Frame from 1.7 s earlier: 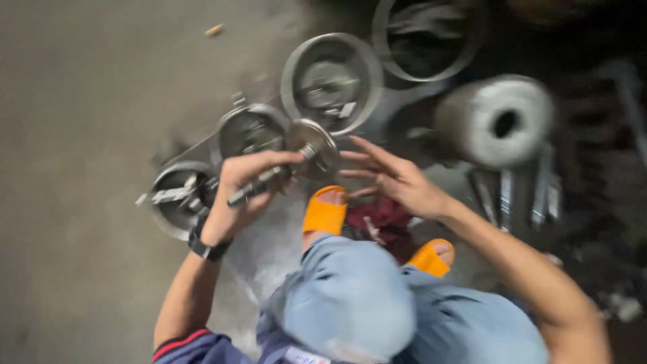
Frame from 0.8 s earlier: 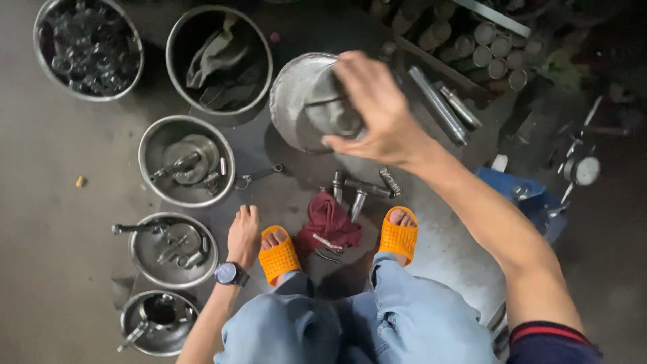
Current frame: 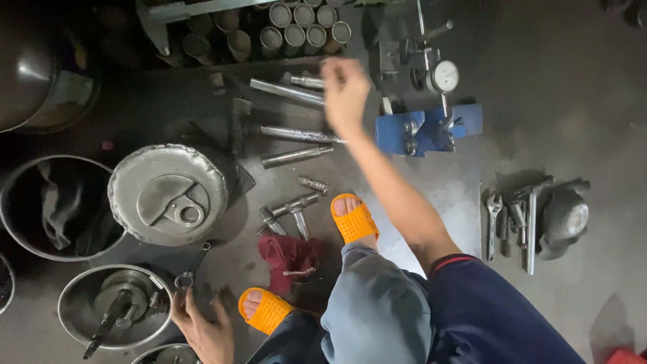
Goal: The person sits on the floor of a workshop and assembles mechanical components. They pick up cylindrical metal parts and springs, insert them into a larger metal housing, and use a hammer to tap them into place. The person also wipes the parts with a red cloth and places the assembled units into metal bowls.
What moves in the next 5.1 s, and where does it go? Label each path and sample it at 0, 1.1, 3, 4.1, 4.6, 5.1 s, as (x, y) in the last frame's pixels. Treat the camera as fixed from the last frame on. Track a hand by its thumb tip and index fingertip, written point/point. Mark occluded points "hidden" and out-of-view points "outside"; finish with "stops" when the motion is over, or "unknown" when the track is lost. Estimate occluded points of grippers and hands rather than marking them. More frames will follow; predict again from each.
metal punch with coil spring: (312, 184) (312, 184) (283, 250) (277, 256) (141, 243) (224, 211)
left hand: (214, 297)/(189, 289) (262, 274)/(262, 267) (150, 221)/(160, 223) (149, 227)/(150, 232) (148, 243)/(146, 237) (157, 281)/(145, 276)
right hand: (328, 66)/(324, 65) (356, 63)/(366, 59) (279, 250)/(272, 249) (272, 265)/(269, 263) (123, 261)/(128, 246) (216, 216)/(202, 204)

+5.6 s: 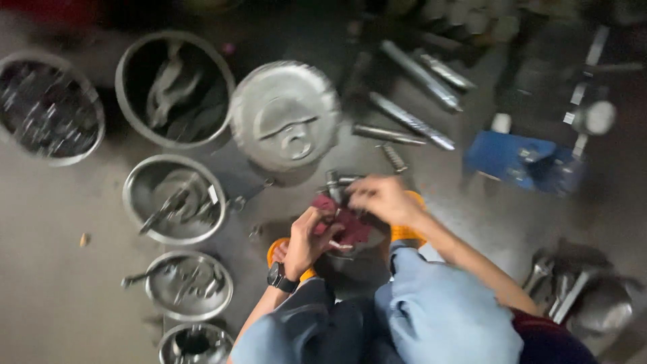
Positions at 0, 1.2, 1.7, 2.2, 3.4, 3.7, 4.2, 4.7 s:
short steel crank pin: hidden hidden hidden (372, 166) (335, 196) (325, 182) (288, 148) (291, 142)
left hand: (342, 225)/(335, 217) (311, 156)/(257, 88) (314, 185)/(264, 136) (258, 252)/(241, 241) (316, 205)/(313, 198) (298, 200)/(294, 188) (275, 159)/(282, 150) (276, 158)/(280, 143)
right hand: (354, 200)/(354, 191) (494, 60)/(511, 41) (398, 138)/(406, 122) (366, 165)/(365, 168) (330, 208)/(327, 186) (319, 195)/(320, 170) (298, 166)/(295, 151) (297, 161)/(301, 138)

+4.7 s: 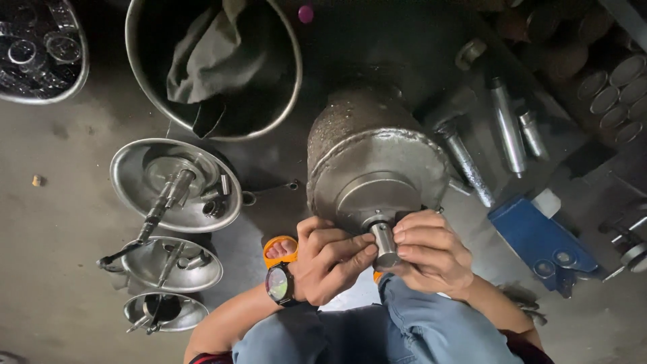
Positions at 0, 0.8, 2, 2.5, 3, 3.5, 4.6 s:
hammer with steel handle: (464, 162) (464, 162) (464, 162) (464, 162) (464, 162) (464, 162) (463, 145)
short steel crank pin: (384, 244) (382, 238) (384, 236) (385, 236) (384, 237) (383, 237) (374, 231)
left hand: (360, 256)/(374, 246) (364, 248)/(371, 240) (358, 250)/(372, 238) (361, 248)/(373, 236) (367, 249)/(372, 238) (367, 249)/(371, 238) (362, 233)/(368, 210)
right hand: (382, 264)/(402, 250) (380, 261)/(400, 243) (380, 260)/(402, 240) (380, 260)/(401, 241) (381, 261)/(399, 242) (380, 260)/(399, 242) (449, 157)/(464, 134)

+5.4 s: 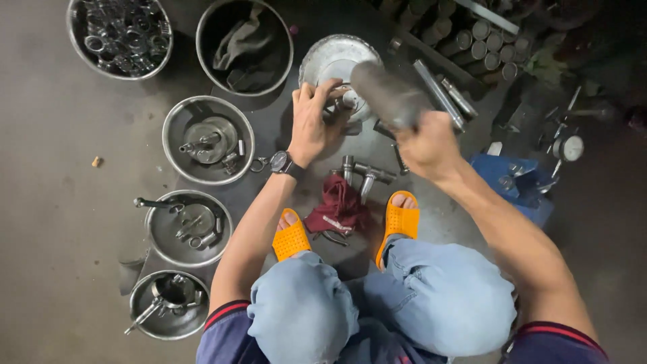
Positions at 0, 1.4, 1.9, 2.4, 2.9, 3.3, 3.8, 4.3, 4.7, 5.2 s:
steel crankshaft half (disc with shaft): (342, 83) (342, 83) (342, 83) (342, 83) (342, 83) (351, 73) (340, 82) (340, 82) (351, 90) (360, 162)
red cloth: (338, 208) (338, 208) (338, 208) (338, 208) (338, 208) (338, 208) (330, 215) (333, 58) (351, 45) (359, 191)
hammer with steel handle: (396, 103) (521, 61) (492, 68) (399, 106) (411, 108) (421, 127) stops
short steel crank pin: (350, 100) (352, 101) (353, 102) (353, 104) (354, 104) (357, 89) (361, 70) hidden hidden hidden
left hand: (352, 114)/(342, 81) (360, 111)/(349, 95) (361, 111)/(352, 97) (354, 113)/(350, 99) (366, 113)/(358, 95) (380, 86)/(362, 82) (299, 164)/(301, 155) (295, 189)/(296, 180) (309, 116)/(309, 91) (342, 144)/(374, 144)
right hand: (388, 117)/(400, 133) (519, 96)/(485, 103) (480, 108)/(483, 100) (397, 125)/(405, 137) (406, 111)/(413, 108) (404, 106)/(412, 99) (339, 215)/(339, 211) (343, 77)/(353, 52) (360, 78)/(381, 73) (400, 174)/(389, 166)

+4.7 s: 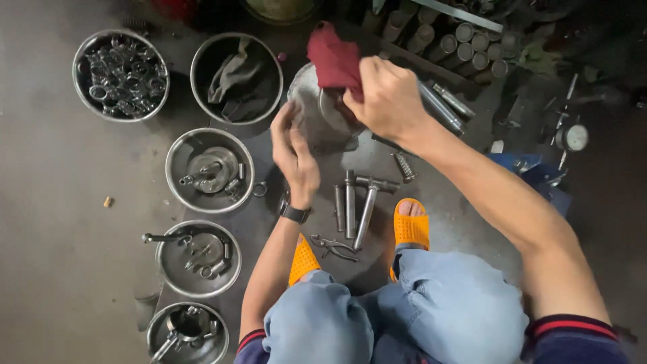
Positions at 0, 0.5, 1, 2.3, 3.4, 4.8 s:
steel crankshaft half (disc with shaft): (339, 101) (357, 168) (381, 158) (345, 101) (340, 105) (340, 105)
red cloth: (335, 59) (361, 196) (361, 149) (394, 203) (352, 196) (366, 191)
small ring-shaped bearing: (205, 272) (205, 272) hidden hidden (208, 274) (359, 89)
left hand: (300, 131)/(298, 108) (334, 154)/(368, 150) (409, 185)/(417, 150) (333, 88)/(332, 78) (208, 284)/(206, 279) (363, 105)/(366, 76)
right hand: (346, 89)/(365, 81) (393, 176)/(382, 170) (392, 134)/(381, 145) (393, 180)/(380, 182) (375, 196)/(361, 194) (401, 184)/(400, 193)

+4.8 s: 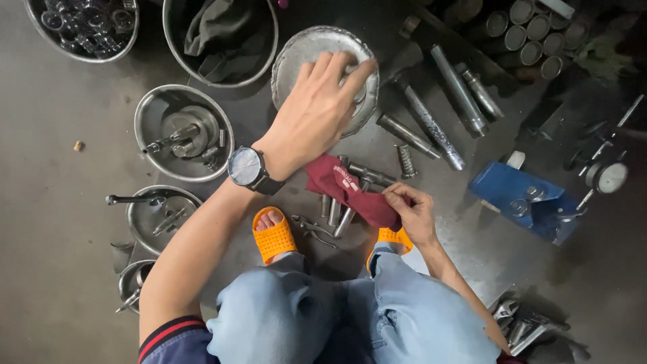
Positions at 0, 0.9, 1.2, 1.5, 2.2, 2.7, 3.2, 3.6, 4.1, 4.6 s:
red cloth: (350, 190) (346, 186) (302, 191) (286, 155) (278, 178) (288, 190) (275, 180) (250, 116) (184, 98) (200, 17)
dark steel connecting rod: (132, 199) (103, 225) (130, 255) (267, 186) (280, 197) (250, 189) (218, 180) (246, 190) (215, 193) (136, 220)
small ring-shaped bearing: (356, 79) (342, 95) (342, 95) (342, 95) (342, 95) (342, 95) hidden hidden hidden hidden
left hand: (354, 105)/(363, 71) (116, 220)/(107, 228) (139, 274)/(135, 252) (267, 204)/(267, 216) (274, 214)/(277, 207) (273, 217)/(271, 216) (230, 194)/(241, 203) (223, 193)/(263, 206) (214, 213)/(210, 196) (130, 237)/(139, 223)
right hand: (388, 193)/(385, 202) (394, 167)/(373, 166) (331, 209)/(317, 181) (306, 174)/(302, 140) (275, 184)/(286, 187) (295, 216)/(289, 194) (259, 196)/(263, 184) (242, 91)/(261, 104) (156, 42)/(183, 72) outside

